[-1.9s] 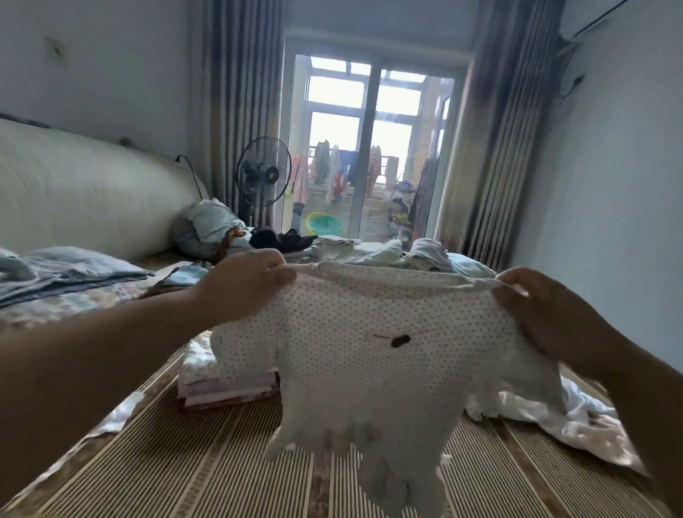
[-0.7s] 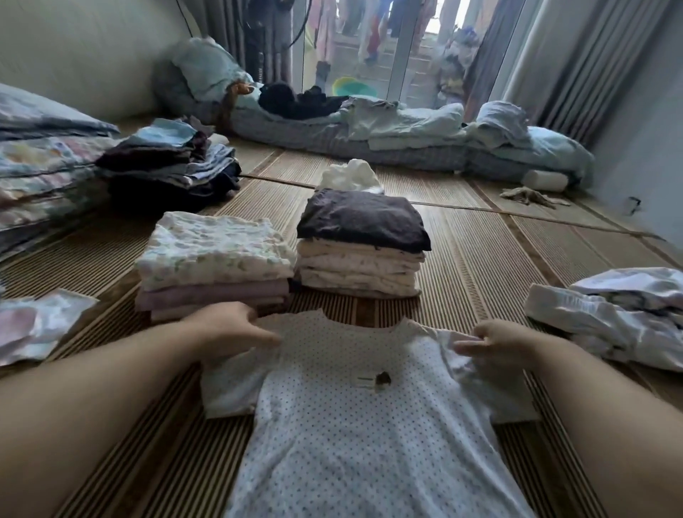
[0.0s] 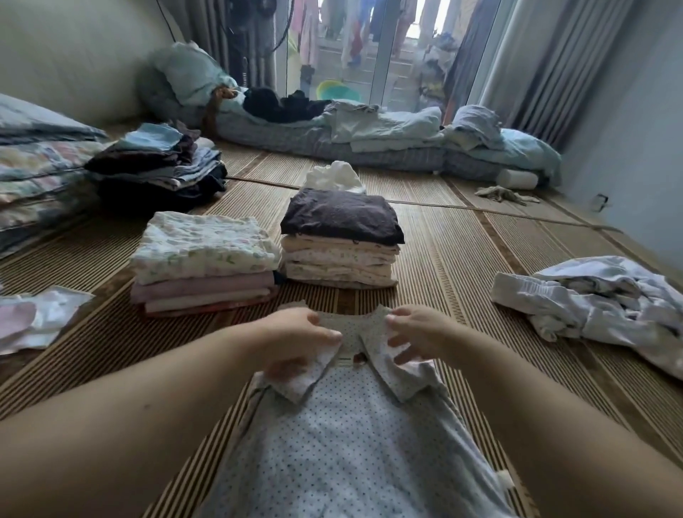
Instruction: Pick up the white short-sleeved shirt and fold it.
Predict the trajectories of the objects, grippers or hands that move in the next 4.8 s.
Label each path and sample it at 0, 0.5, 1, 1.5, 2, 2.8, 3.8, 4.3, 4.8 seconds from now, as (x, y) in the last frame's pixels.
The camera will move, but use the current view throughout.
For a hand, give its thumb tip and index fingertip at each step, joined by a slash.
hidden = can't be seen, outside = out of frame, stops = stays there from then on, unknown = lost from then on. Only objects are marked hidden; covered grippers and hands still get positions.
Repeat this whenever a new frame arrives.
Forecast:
white dotted short-sleeved shirt: (357, 433) (353, 416) (373, 470) (360, 474) (400, 448) (412, 456) (374, 415) (342, 375) (180, 197)
left hand: (339, 336)/(322, 326) (298, 316)/(286, 311) (277, 411)/(284, 399) outside outside (346, 486)/(337, 500) (336, 389)/(305, 338) (301, 377)/(317, 307) (164, 218)/(168, 174)
right hand: (383, 323)/(382, 329) (395, 305)/(403, 312) (474, 408)/(471, 407) (406, 455)/(422, 414) (414, 367)/(408, 339) outside (396, 402)/(409, 407) (366, 380)/(376, 335) (240, 198)/(232, 135)

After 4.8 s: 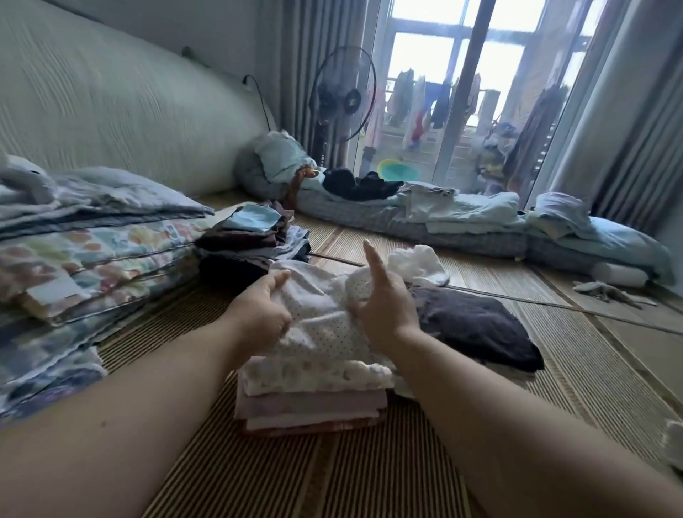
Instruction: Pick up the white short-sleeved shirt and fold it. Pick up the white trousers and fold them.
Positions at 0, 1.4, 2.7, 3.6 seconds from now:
white dotted short-sleeved shirt: (323, 312) hidden (395, 416) (395, 416)
white trousers: (673, 443) (673, 443) (631, 366) (550, 330)
left hand: (286, 320)/(292, 270) outside unknown
right hand: (361, 301)/(365, 237) outside unknown

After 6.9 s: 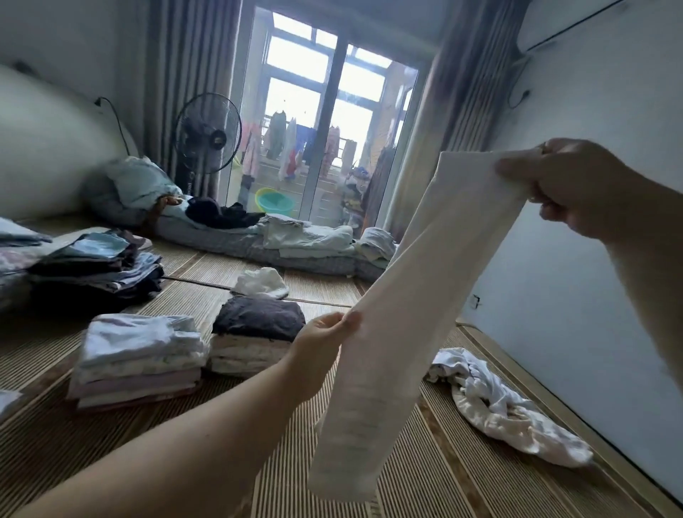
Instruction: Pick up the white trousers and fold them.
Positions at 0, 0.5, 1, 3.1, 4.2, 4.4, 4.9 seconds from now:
white trousers: (411, 315) (419, 359) (410, 306) (273, 469) (272, 468) (266, 468) (273, 455)
left hand: (361, 315)/(367, 329) (415, 254)/(417, 260) (416, 212)/(420, 216) outside/(207, 507) outside (167, 502)/(191, 484) outside/(207, 482)
right hand: (493, 162)/(516, 170) (447, 213)/(454, 210) (461, 207)/(469, 207) (371, 412)/(381, 417) (402, 421)/(419, 425) (360, 416)/(380, 399) (318, 413)/(341, 397)

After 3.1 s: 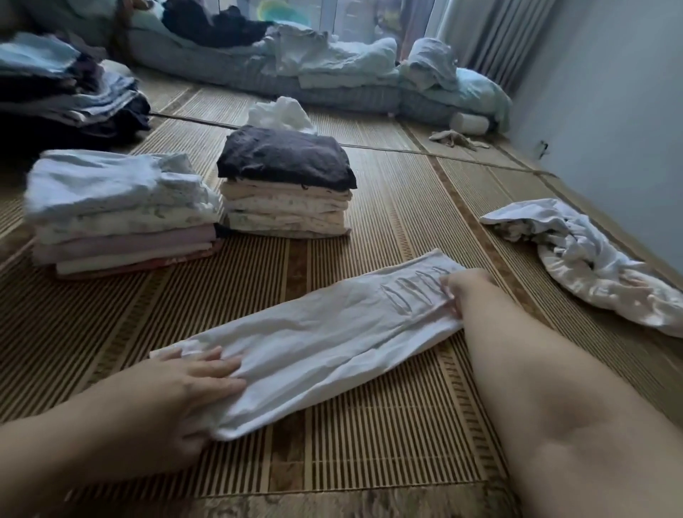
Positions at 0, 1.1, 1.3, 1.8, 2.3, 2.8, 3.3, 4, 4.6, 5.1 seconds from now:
white trousers: (326, 342) (325, 344) (318, 348) (324, 329) (330, 351) (335, 380) (365, 386) (374, 343) (360, 400) (334, 344)
left hand: (201, 454)/(249, 390) (188, 453)/(213, 415) (184, 407)/(220, 375) (226, 430)/(244, 363) (167, 479)/(256, 412) (253, 444)/(273, 439) (346, 355)/(345, 329) (311, 387)/(343, 356) (309, 385)/(317, 390) (306, 324)/(310, 290)
right hand: (441, 277)/(451, 282) (485, 289)/(503, 292) (433, 283)/(460, 263) (374, 279)/(400, 259) outside/(265, 415) (280, 498)/(282, 465) (404, 326)/(390, 329) (364, 451)/(364, 400) (428, 375)/(388, 378) (372, 309)/(376, 285)

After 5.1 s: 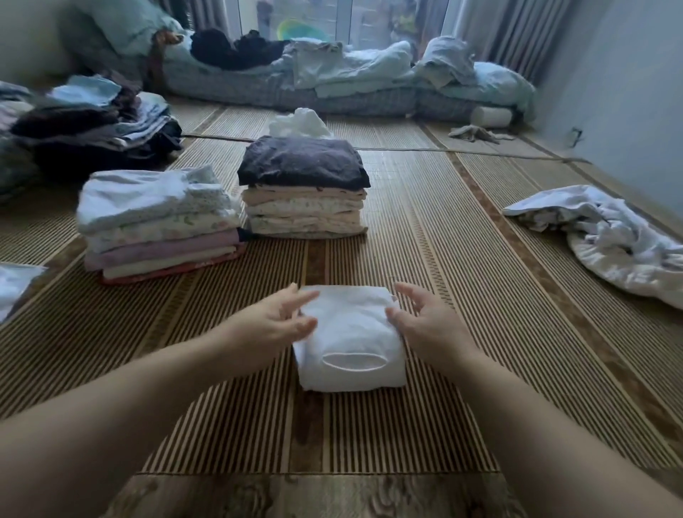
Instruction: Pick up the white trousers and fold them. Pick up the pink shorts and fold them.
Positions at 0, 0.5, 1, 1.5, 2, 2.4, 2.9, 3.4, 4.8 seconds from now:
white trousers: (349, 336) (336, 372) (345, 369) (346, 340) (312, 123) (304, 158) (294, 153) stops
pink patterned shorts: (632, 267) (632, 267) (632, 267) (632, 267) (632, 267) (632, 267) (632, 267) (632, 267) (410, 379)
left hand: (320, 316)/(325, 285) (281, 351)/(321, 334) (307, 372)/(299, 291) (302, 353)/(310, 290) (297, 118)/(281, 86) (279, 153)/(273, 149) (310, 172)/(288, 138) (558, 312)/(577, 255) (347, 378)/(340, 355)
right hand: (386, 302)/(391, 279) (328, 391)/(365, 422) (357, 358)/(375, 336) (377, 338)/(369, 284) (335, 117)/(332, 78) (324, 147)/(329, 145) (337, 166)/(359, 135) (541, 267)/(571, 219) (474, 337)/(479, 316)

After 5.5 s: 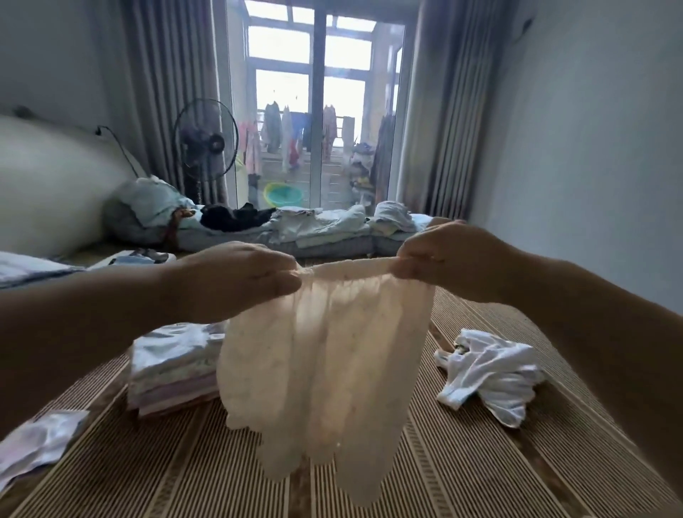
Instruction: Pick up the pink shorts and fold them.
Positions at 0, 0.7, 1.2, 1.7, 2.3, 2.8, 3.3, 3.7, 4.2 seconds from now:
pink patterned shorts: (329, 368) (335, 408) (337, 368) (350, 396) (360, 338) (365, 375) (392, 375) (385, 403) (390, 391)
left hand: (312, 284)/(291, 292) (300, 291)/(275, 312) (267, 263)/(266, 272) (293, 271)/(270, 286) (294, 243)/(299, 244) (304, 269)/(310, 270) (318, 267)/(334, 262) (399, 301)/(417, 219) (389, 292)/(407, 219)
right hand: (384, 265)/(399, 277) (435, 261)/(431, 268) (423, 273)/(422, 272) (426, 278)/(440, 286) (425, 247)/(428, 255) (427, 258)/(430, 265) (459, 302)/(442, 281) (419, 291)/(410, 280) (410, 287)/(404, 294)

